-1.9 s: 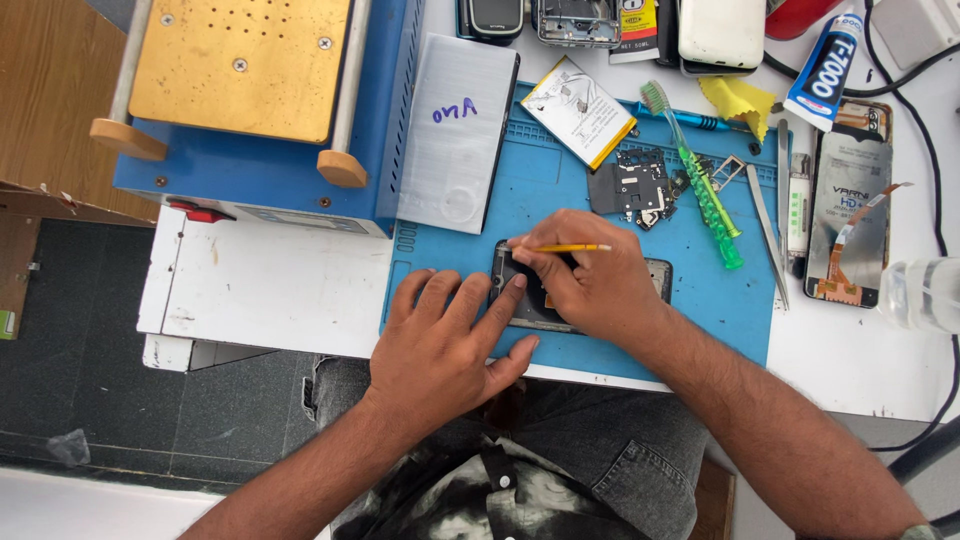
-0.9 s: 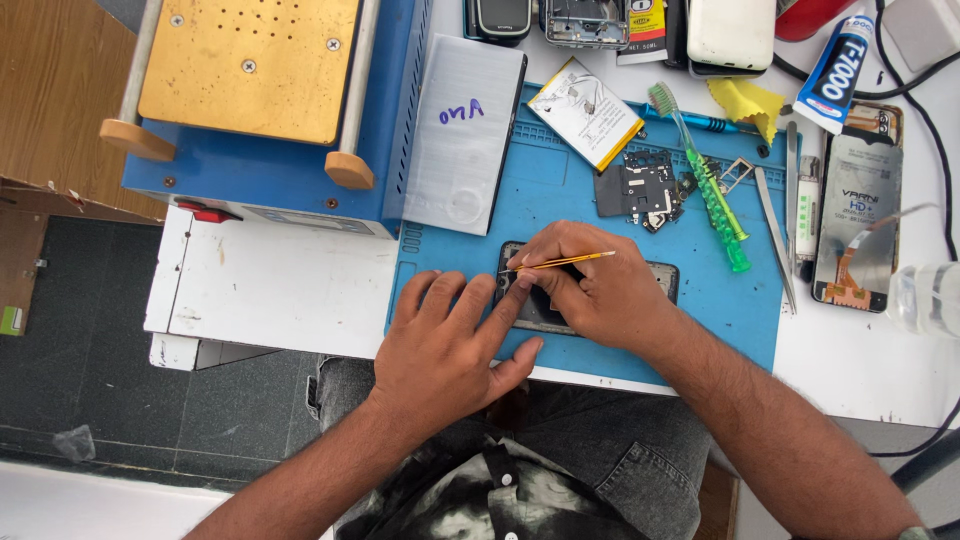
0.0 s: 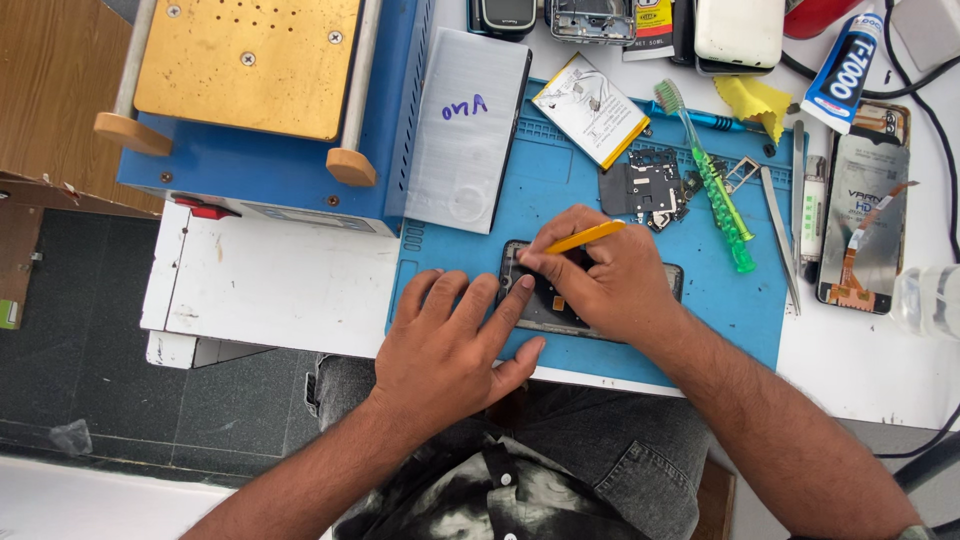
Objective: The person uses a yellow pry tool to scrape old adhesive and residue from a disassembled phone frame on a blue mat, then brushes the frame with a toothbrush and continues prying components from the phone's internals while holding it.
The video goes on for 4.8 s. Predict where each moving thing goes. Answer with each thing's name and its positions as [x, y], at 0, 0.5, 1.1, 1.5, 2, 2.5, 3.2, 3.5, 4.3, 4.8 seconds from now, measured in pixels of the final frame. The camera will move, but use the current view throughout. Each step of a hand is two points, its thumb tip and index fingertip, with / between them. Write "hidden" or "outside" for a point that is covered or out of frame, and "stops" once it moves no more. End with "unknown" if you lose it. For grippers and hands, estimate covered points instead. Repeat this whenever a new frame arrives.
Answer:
yellow pry tool: [578, 240] [572, 250] [575, 246] [578, 238] [574, 249] [578, 237] [582, 261] [565, 286] [562, 299] [561, 290]
left hand: [534, 342]/[514, 286] [533, 341]/[516, 281] [533, 340]/[517, 280] [533, 338]/[516, 281] [531, 339]/[514, 281] [532, 340]/[515, 283] [494, 405]/[491, 344] [503, 404]/[503, 341] [503, 395]/[507, 335] [499, 393]/[508, 335]
right hand: [531, 260]/[538, 253] [528, 264]/[530, 258] [529, 262]/[531, 256] [538, 242]/[539, 237] [530, 257]/[531, 256] [535, 245]/[539, 240] [534, 279]/[535, 271] [525, 307]/[525, 300] [522, 322]/[525, 319] [521, 315]/[523, 307]

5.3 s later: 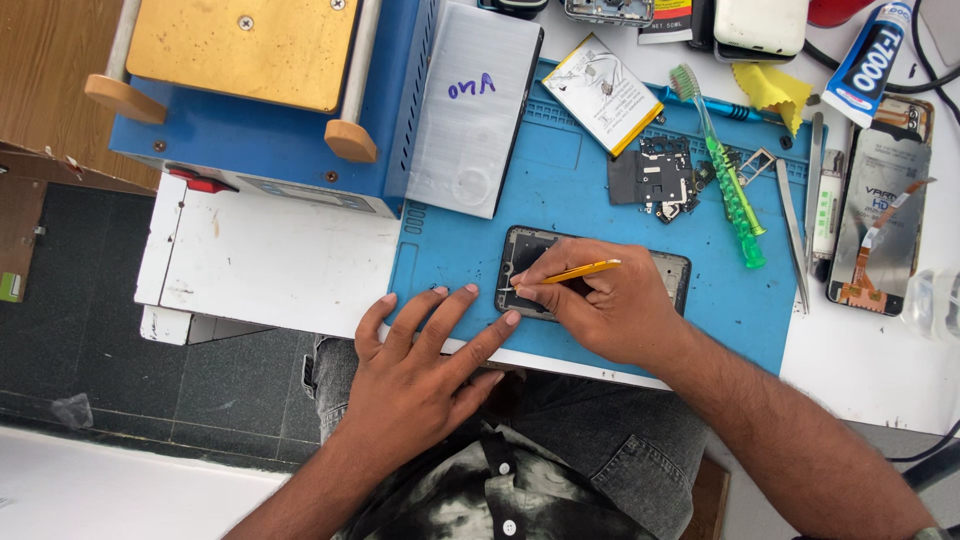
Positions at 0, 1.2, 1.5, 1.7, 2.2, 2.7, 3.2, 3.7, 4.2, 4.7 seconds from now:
yellow pry tool: [571, 274] [559, 269] [560, 272] [569, 262] [592, 243] [585, 256] [594, 239] [580, 242] [589, 234] [608, 245]
left hand: [498, 382]/[510, 324] [493, 383]/[510, 332] [493, 381]/[509, 332] [493, 381]/[510, 330] [497, 380]/[511, 321] [499, 379]/[516, 321] [501, 381]/[515, 322] [498, 378]/[512, 322] [562, 379]/[523, 316] [534, 332]/[564, 271]
right hand: [532, 289]/[528, 282] [522, 304]/[526, 300] [519, 302]/[521, 299] [528, 302]/[536, 298] [543, 260]/[542, 254] [538, 274]/[537, 267] [545, 254]/[548, 250] [540, 242]/[537, 230] [546, 228]/[554, 224] [569, 237]/[576, 227]

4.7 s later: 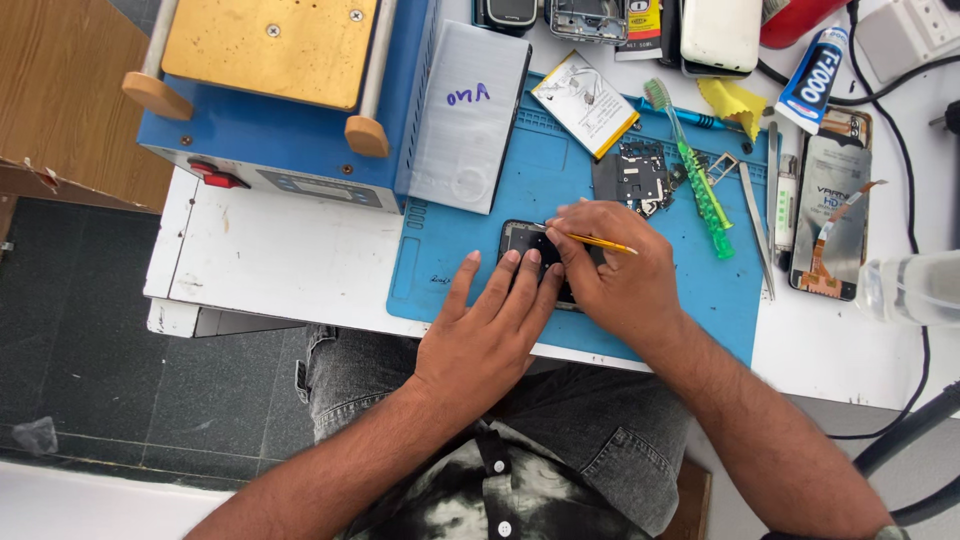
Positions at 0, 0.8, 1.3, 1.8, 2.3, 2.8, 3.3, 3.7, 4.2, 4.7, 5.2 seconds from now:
yellow pry tool: [593, 241] [635, 258] [593, 256] [598, 276] [658, 262] [629, 224] [700, 245] [644, 251] [681, 255] [659, 251] [664, 236]
left hand: [525, 328]/[552, 268] [533, 329]/[558, 270] [528, 337]/[554, 272] [538, 334]/[559, 272] [531, 327]/[558, 271] [528, 337]/[557, 274] [512, 339]/[548, 273] [511, 346]/[550, 273] [519, 333]/[554, 270] [514, 347]/[549, 278] [521, 332]/[555, 269]
right hand: [556, 235]/[563, 226] [594, 244]/[599, 236] [552, 240]/[552, 231] [565, 254]/[560, 242] [611, 254]/[613, 245] [591, 232]/[598, 224] [653, 251]/[656, 243] [610, 249]/[611, 243] [633, 246]/[633, 238] [621, 249]/[619, 242] [618, 237]/[615, 234]

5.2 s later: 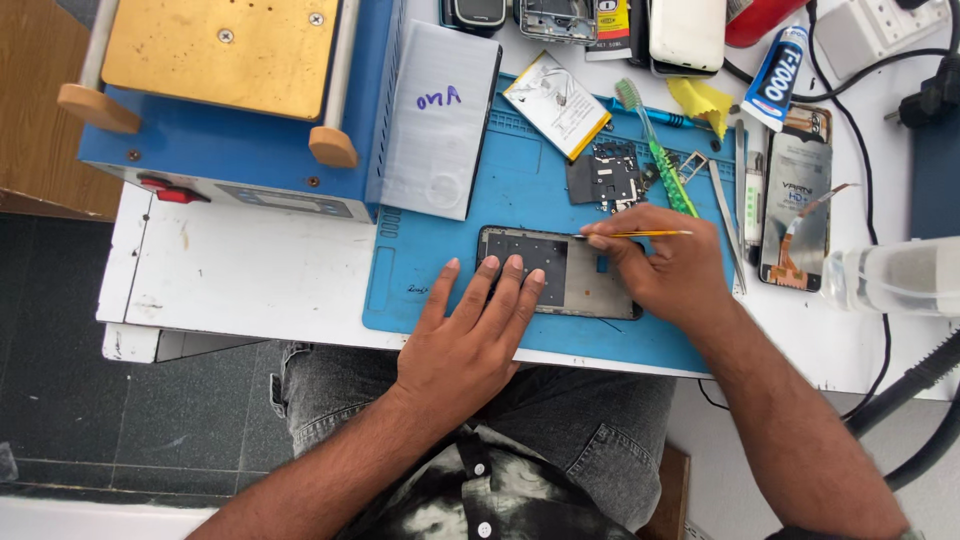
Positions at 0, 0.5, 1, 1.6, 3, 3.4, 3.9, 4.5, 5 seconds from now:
yellow pry tool: [641, 234] [649, 234] [657, 236] [667, 231] [672, 193] [601, 221] [550, 212] [587, 214] [560, 214]
right hand: [596, 236]/[593, 233] [609, 238]/[612, 233] [611, 240]/[613, 234] [620, 240]/[623, 233] [645, 207]/[633, 212] [576, 236]/[580, 220] [545, 233]/[547, 212] [582, 237]/[591, 223] [560, 235]/[563, 206]

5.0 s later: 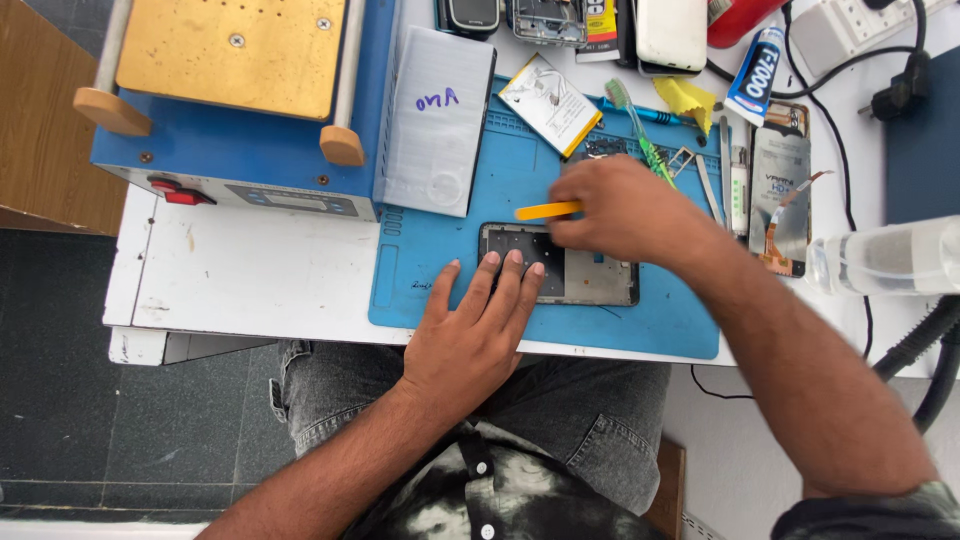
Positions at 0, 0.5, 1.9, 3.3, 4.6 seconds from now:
yellow pry tool: [554, 210] [639, 216] [680, 197] [623, 217] [624, 204]
left hand: [507, 326]/[532, 267] [502, 332]/[530, 269] [486, 340]/[523, 275] stops
right hand: [555, 231]/[557, 203] [632, 241]/[643, 226] [638, 178]/[635, 178] [585, 230]/[587, 222] [581, 223]/[586, 215]

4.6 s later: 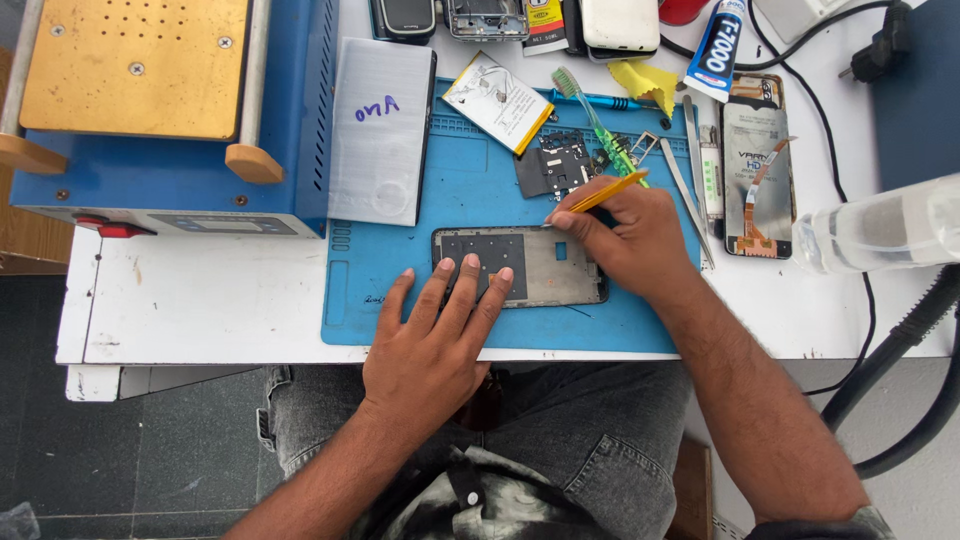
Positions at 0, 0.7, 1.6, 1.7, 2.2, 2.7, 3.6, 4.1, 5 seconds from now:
yellow pry tool: [600, 197] [615, 211] [617, 195] [596, 196] [658, 219] [647, 228] [644, 215] [649, 229] [645, 209]
right hand: [557, 221]/[563, 212] [564, 225]/[569, 217] [563, 214]/[570, 208] [550, 216]/[560, 210] [602, 222]/[607, 216] [595, 228]/[597, 222] [587, 217]/[591, 213] [595, 233]/[600, 225] [587, 222]/[590, 217]

